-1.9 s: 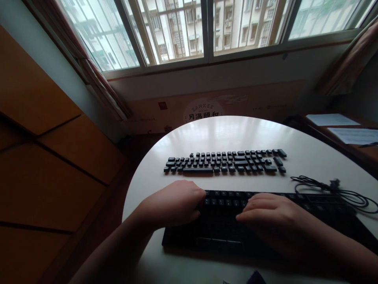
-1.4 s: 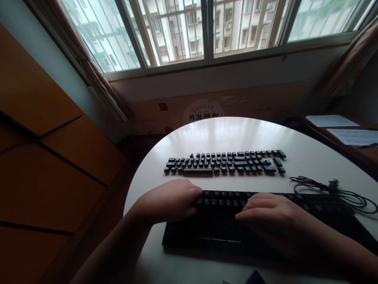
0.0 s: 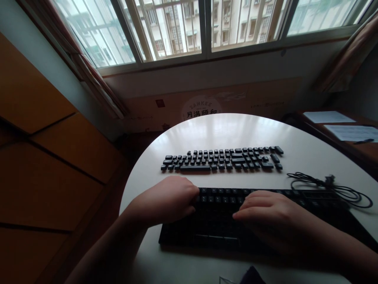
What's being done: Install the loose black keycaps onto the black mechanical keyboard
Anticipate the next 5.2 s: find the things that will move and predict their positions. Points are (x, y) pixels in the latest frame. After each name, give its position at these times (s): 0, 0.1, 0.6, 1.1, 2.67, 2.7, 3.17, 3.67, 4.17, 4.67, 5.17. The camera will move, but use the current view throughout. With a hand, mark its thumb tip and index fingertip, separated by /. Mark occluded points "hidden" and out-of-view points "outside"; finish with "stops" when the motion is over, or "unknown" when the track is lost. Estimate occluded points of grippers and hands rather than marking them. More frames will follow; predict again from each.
left hand: (189, 208)/(188, 209) (191, 208)/(189, 209) (191, 206)/(188, 209) (191, 209)/(188, 211) (189, 204)/(182, 200) (191, 203)/(182, 200) (184, 149)/(184, 151) unknown
right hand: (250, 220)/(235, 226) (250, 220)/(235, 226) (250, 220)/(235, 226) (249, 217)/(234, 222) (254, 220)/(238, 226) (254, 220)/(238, 226) (254, 220)/(238, 227) (253, 219)/(236, 226) (250, 220)/(235, 227) (248, 219)/(235, 227) (248, 211)/(233, 219)

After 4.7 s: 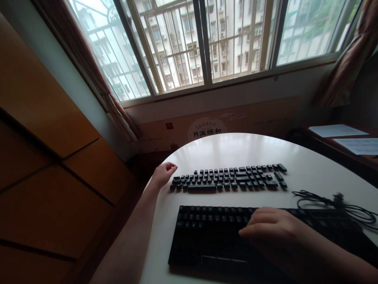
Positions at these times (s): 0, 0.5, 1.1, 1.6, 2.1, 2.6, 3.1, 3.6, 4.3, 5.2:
black keycap: (196, 172) (196, 172) (196, 172) (196, 171) (199, 160) hidden hidden hidden hidden hidden
left hand: (179, 167)/(176, 169) (191, 161)/(189, 164) (196, 172)/(196, 169) (197, 173)/(197, 172) (201, 163)/(199, 162) (208, 224)/(203, 232) stops
right hand: (252, 236)/(241, 243) (252, 228)/(238, 236) (254, 228)/(241, 235) (254, 227)/(242, 235) (260, 222)/(246, 225) (261, 224)/(246, 227) (259, 228)/(247, 232) (258, 230)/(246, 233) stops

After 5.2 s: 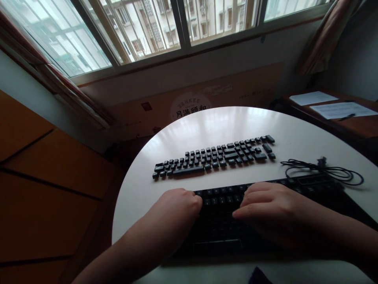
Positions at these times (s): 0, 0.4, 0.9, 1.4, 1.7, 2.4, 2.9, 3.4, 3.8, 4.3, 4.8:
left hand: (194, 213)/(191, 223) (192, 214)/(191, 225) (195, 217)/(191, 219) (194, 220)/(193, 218) (190, 212)/(192, 212) (191, 214)/(193, 215) (196, 216)/(191, 221) (194, 214)/(192, 221) (196, 216)/(193, 225) (193, 214)/(191, 225) (194, 214)/(192, 222)
right hand: (252, 216)/(237, 225) (251, 216)/(236, 224) (251, 217)/(236, 224) (250, 215)/(236, 222) (252, 217)/(237, 227) (251, 224)/(237, 237) (254, 223)/(238, 237) (252, 222)/(237, 235) (251, 222)/(235, 231) (251, 219)/(235, 228) (252, 221)/(237, 230)

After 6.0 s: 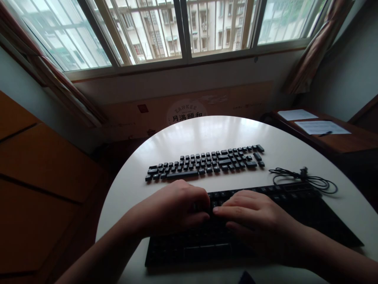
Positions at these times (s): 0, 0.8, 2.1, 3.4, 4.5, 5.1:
left hand: (201, 217)/(207, 216) (222, 211)/(224, 189) (196, 167)/(192, 177) (150, 144)/(154, 155) (145, 145)/(148, 156) (151, 147)/(152, 158)
right hand: (232, 221)/(215, 215) (223, 221)/(221, 218) (188, 219)/(191, 225) (205, 212)/(188, 219) (182, 159)/(178, 159) (185, 162)/(181, 163)

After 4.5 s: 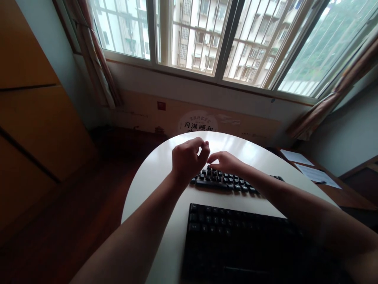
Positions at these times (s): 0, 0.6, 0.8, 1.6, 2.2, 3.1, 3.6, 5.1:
black keycap: (209, 166) (222, 169) (240, 207) hidden hidden hidden hidden hidden
left hand: (206, 143)/(201, 154) (209, 146)/(204, 157) (216, 152)/(210, 162) (220, 158)/(213, 167) stops
right hand: (211, 166)/(207, 165) (226, 170)/(222, 170) (246, 207)/(240, 204) (250, 230)/(247, 241) (254, 238)/(251, 249) (252, 235)/(251, 247) (247, 231)/(249, 244) (245, 234)/(249, 243)

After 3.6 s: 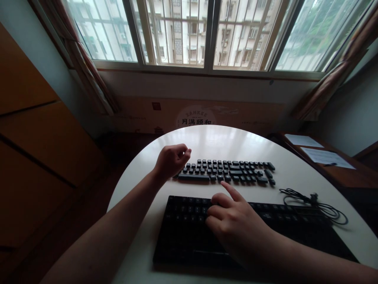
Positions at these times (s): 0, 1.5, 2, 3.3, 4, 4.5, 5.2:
right hand: (216, 220)/(216, 232) (216, 223)/(217, 231) (219, 226)/(218, 236) (219, 222)/(213, 219) (216, 225)/(213, 228) (215, 222)/(217, 231) (215, 222)/(220, 235)

